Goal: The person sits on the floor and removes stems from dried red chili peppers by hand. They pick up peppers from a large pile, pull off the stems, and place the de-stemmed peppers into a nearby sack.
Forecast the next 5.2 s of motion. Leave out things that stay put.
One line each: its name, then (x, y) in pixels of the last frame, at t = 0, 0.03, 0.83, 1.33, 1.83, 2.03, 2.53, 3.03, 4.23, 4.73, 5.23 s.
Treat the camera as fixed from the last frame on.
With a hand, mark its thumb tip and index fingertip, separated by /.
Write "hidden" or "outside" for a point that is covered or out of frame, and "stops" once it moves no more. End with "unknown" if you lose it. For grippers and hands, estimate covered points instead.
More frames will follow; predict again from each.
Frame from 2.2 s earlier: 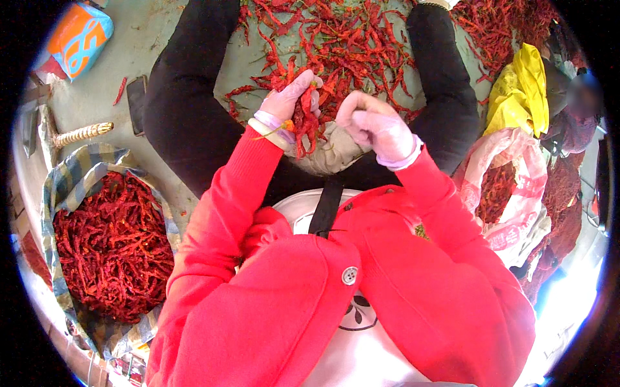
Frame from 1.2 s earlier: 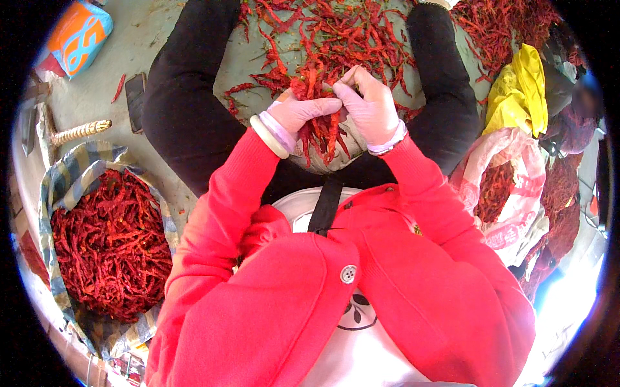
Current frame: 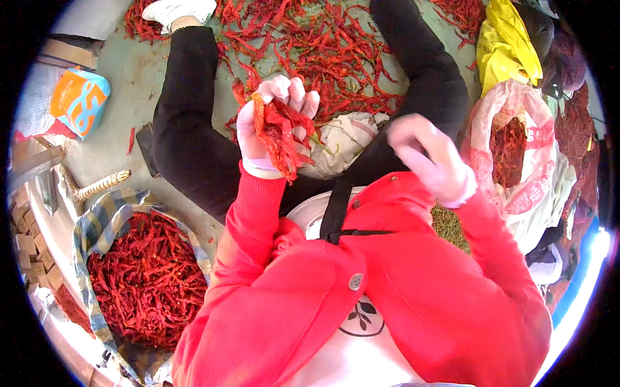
bunch of dried red chili peppers: (279, 134) (282, 135) (264, 141) (272, 144) (300, 162) (300, 161) (259, 177) hidden hidden hidden hidden
left hand: (248, 102)/(264, 100) (252, 103)/(269, 100) (234, 109)/(253, 108) (241, 109)/(266, 110) (277, 123)/(290, 127) (278, 124)/(287, 126) (250, 157)/(254, 156) (154, 218)/(151, 217) (114, 263)/(113, 256) (274, 168)/(281, 160) (366, 171)/(361, 171)
right hand: (411, 169)/(414, 160) (388, 147)/(388, 134) (337, 111)/(326, 108) (306, 153)/(299, 139) (332, 145)/(327, 148) (329, 148)/(317, 143) (327, 137)/(328, 142) (338, 141)/(338, 149) (343, 151)/(335, 155) (295, 153)/(290, 152) (371, 146)/(376, 164)

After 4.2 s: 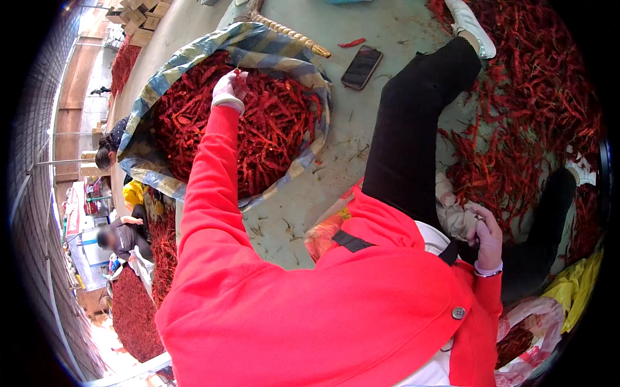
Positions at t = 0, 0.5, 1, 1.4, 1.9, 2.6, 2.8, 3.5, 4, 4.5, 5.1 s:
bunch of dried red chili peppers with stems: hidden hidden hidden hidden hidden (494, 162) (502, 178) (500, 172) (491, 171) (492, 176) (495, 171)
slender red dried chili pepper: hidden hidden hidden hidden hidden hidden (498, 194) (513, 181) (524, 215) (491, 196) (485, 202)
left hand: (234, 74)/(239, 70) (469, 183)/(469, 183) (485, 245)/(481, 242) (491, 301)/(487, 299) (453, 142)/(476, 140) (505, 164)/(499, 168) (513, 178)/(507, 187) (501, 183)/(509, 189) (497, 174)/(492, 186) (498, 184)/(495, 184) (505, 175)/(499, 180)
right hand: (480, 221)/(473, 217) (482, 191)/(478, 187) (496, 236)/(487, 249) (506, 296)/(496, 307) (515, 262)/(513, 263) (525, 187)/(522, 178) (522, 170)/(515, 166) (538, 183)/(535, 180) (543, 196)/(539, 196) (509, 179)/(506, 181) (510, 193)/(508, 194)

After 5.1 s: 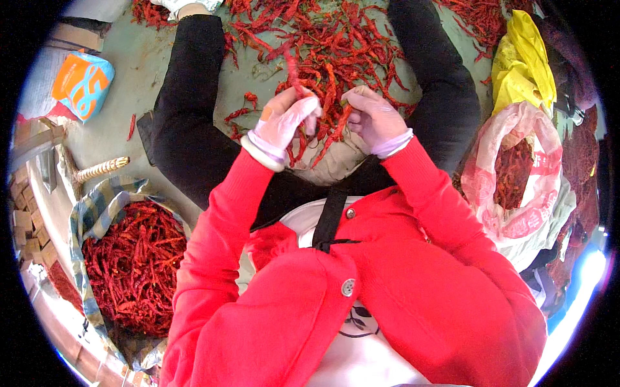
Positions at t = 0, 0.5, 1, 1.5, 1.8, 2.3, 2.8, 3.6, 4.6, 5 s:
bunch of dried red chili peppers with stems: (301, 111) (311, 120) (336, 120) (313, 118) (306, 111) (270, 112) (298, 142) (298, 114) (297, 118) (284, 111)
long orange-red dried chili pepper: hidden hidden hidden hidden hidden hidden hidden hidden (326, 120) (368, 123)
left hand: (314, 102)/(316, 111) (334, 118)/(336, 119) (325, 85)/(346, 85) (325, 117)/(324, 100) (325, 101)/(326, 102) (262, 93)/(271, 98) (303, 126)/(303, 140) (317, 108)/(297, 100) (307, 131)/(314, 105) (284, 116)/(305, 104)
right hand: (350, 98)/(349, 100) (341, 105)/(341, 103) (443, 212)/(450, 211) (330, 138)/(333, 126) (332, 132)/(337, 130) (442, 218)/(443, 219) (334, 113)/(343, 107) (320, 112)/(327, 103) (336, 100)/(312, 92) (360, 83)/(347, 88)

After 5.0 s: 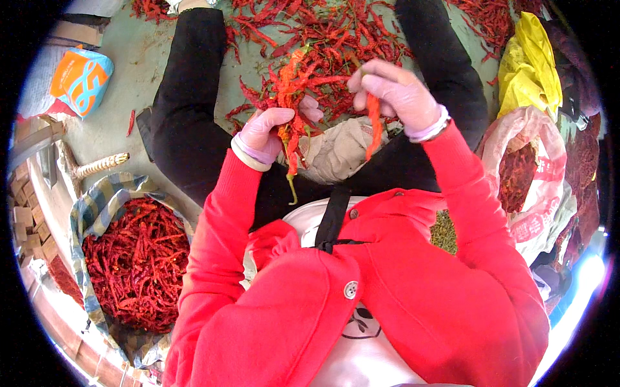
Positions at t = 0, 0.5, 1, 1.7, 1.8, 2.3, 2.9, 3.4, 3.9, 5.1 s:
bunch of dried red chili peppers with stems: (288, 108) (300, 114) (301, 115) (316, 116) (315, 116) (344, 120) (338, 130) (352, 137) (342, 131) (349, 132)
long orange-red dried chili pepper: (375, 124) (348, 154) (357, 152) hidden hidden hidden hidden hidden hidden hidden
left hand: (288, 114)/(310, 101) (302, 120)/(313, 96) (299, 120)/(314, 103) (325, 114)/(325, 103) (323, 113)/(322, 103) (361, 129)/(364, 104) (342, 116)/(343, 113) (362, 148)/(368, 133) (349, 147)/(354, 125) (358, 139)/(362, 121)
right hand: (367, 82)/(353, 87) (318, 114)/(315, 98) (338, 105)/(337, 106) (340, 101)/(337, 95) (338, 103)/(335, 96) (383, 117)/(373, 108) (391, 83)/(395, 92) (394, 138)/(398, 136) (375, 130)/(379, 134) (370, 129)/(366, 131)

